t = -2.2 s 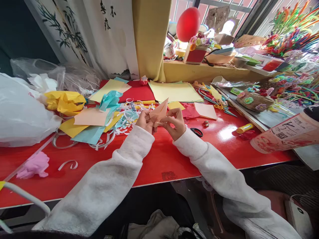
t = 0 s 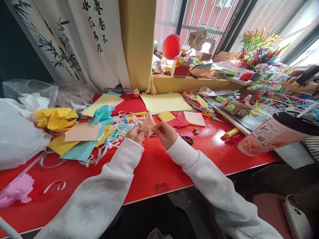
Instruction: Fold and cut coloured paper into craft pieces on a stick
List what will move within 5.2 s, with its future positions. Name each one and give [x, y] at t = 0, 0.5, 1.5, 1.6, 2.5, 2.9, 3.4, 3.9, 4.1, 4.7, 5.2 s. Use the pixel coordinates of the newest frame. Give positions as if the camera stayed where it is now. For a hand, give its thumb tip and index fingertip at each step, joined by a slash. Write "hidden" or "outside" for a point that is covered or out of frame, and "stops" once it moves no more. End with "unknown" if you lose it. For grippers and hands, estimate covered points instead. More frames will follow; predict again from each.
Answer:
folded peach paper piece: [148, 124] [149, 125] [149, 131] [150, 131] [154, 131] [156, 129] [157, 133] [157, 133] [156, 133] stops
left hand: [150, 125]/[148, 125] [151, 126]/[148, 127] [151, 127]/[149, 126] [151, 127]/[148, 126] [151, 128]/[150, 124] [152, 130]/[152, 125] [152, 131]/[153, 126] [151, 133]/[152, 131] [153, 132]/[154, 125] [151, 130]/[152, 124] [150, 131]/[153, 128]
right hand: [153, 130]/[155, 131] [154, 128]/[157, 132] [154, 129]/[159, 135] [153, 129]/[157, 134] [156, 129]/[153, 127] [158, 129]/[156, 124] [161, 129]/[157, 128] [157, 128]/[157, 128] [157, 127]/[158, 128] [158, 130]/[155, 126] [159, 130]/[155, 127]

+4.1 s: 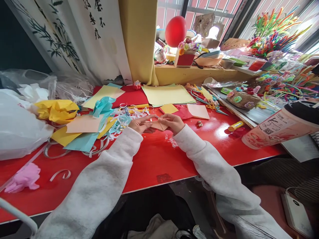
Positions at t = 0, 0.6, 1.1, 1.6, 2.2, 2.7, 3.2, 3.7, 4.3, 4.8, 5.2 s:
folded peach paper piece: [158, 125] [156, 122] [156, 123] [156, 124] [158, 125] [158, 124] [158, 125] [159, 127] [158, 130] stops
left hand: [155, 124]/[155, 117] [152, 121]/[154, 116] [152, 123]/[154, 120] [154, 120]/[153, 119] [155, 122]/[153, 123] [153, 120]/[153, 124] [152, 120]/[152, 121] [150, 117]/[149, 121] [152, 121]/[150, 124] [153, 121]/[149, 123] [154, 121]/[150, 124]
right hand: [159, 119]/[160, 120] [160, 122]/[157, 118] [161, 122]/[156, 119] [159, 121]/[157, 120] [160, 121]/[157, 119] [160, 120]/[159, 119] [158, 122]/[158, 122] [157, 123]/[155, 123] [155, 128]/[154, 128] stops

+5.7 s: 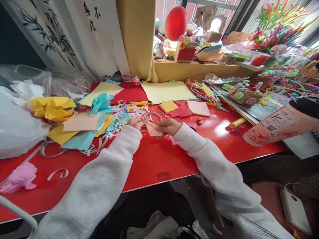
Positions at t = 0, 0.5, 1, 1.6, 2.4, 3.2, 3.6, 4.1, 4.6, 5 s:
folded peach paper piece: [154, 129] [154, 128] [152, 130] [154, 120] [154, 121] [153, 124] [154, 123] [154, 126] stops
left hand: [151, 117]/[148, 123] [146, 112]/[149, 118] [147, 113]/[147, 117] [153, 119]/[152, 111] [156, 122]/[154, 118] [154, 122]/[156, 119] [158, 124]/[156, 119] [154, 128]/[155, 119] [151, 129]/[154, 121] [150, 127]/[153, 123]
right hand: [155, 129]/[153, 131] [155, 128]/[154, 130] [156, 131]/[154, 132] [153, 126]/[156, 124] [157, 122]/[156, 122] [159, 122]/[154, 118] [155, 123]/[156, 123] [159, 127]/[158, 129] [161, 130]/[157, 128] [162, 126]/[156, 125]

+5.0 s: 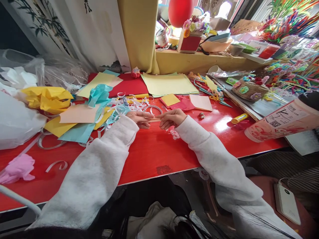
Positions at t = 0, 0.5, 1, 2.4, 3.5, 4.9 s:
left hand: [151, 120]/[154, 116] [157, 120]/[155, 116] [153, 116]/[150, 107] [153, 110]/[149, 114] [156, 113]/[147, 117] [153, 113]/[148, 118]
right hand: [162, 120]/[156, 118] [157, 121]/[154, 124] [153, 122]/[154, 126] [149, 129]/[152, 136] [148, 128]/[149, 132] [150, 125]/[150, 129]

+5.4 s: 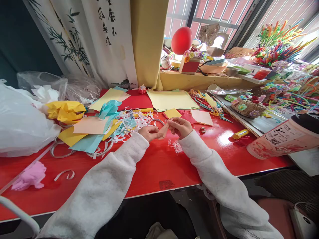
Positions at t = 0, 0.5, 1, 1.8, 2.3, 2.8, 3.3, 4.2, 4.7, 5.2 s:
folded peach paper piece: [163, 131] [160, 137] [162, 141] [164, 143] [167, 143] [165, 144] [165, 144] [165, 143] [164, 141] [178, 123]
left hand: [164, 133]/[159, 136] [166, 137]/[162, 139] [167, 139]/[164, 142] [158, 127]/[157, 126] [158, 128]/[157, 126] [155, 126]/[154, 125] [157, 133]/[156, 133] [156, 128]/[155, 129] [155, 125]/[154, 126] [156, 130]/[155, 130]
right hand: [168, 122]/[169, 122] [160, 129]/[160, 131] [163, 126]/[159, 128] [159, 132]/[157, 137] [159, 133]/[158, 138] [157, 136]/[157, 140] [157, 138]/[157, 142] [156, 136]/[157, 139] [159, 135]/[157, 138] [179, 113]/[177, 115]

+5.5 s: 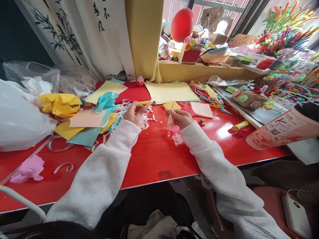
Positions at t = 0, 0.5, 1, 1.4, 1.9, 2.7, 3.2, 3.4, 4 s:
folded peach paper piece: [170, 118] [168, 121] [170, 133] [170, 117] [164, 126] [173, 111] [171, 111] [168, 113] [167, 113]
thin white tape roll: [146, 107] [164, 116] [161, 132] [154, 135] [140, 135] [157, 138] [155, 130] stops
left hand: [146, 107]/[144, 108] [161, 120]/[158, 118] [160, 127]/[161, 124] [157, 125]/[157, 122] [158, 122]/[155, 120] [164, 117]/[161, 122] [163, 127]/[163, 121] [163, 125]/[160, 122] [161, 122]/[160, 117]
right hand: [171, 111]/[168, 112] [170, 114]/[165, 117] [164, 127]/[162, 131] [169, 112]/[166, 115] [160, 126]/[157, 122] [171, 110]/[170, 112] [168, 112]/[168, 112] [165, 116]/[165, 116] [164, 116]/[165, 116]

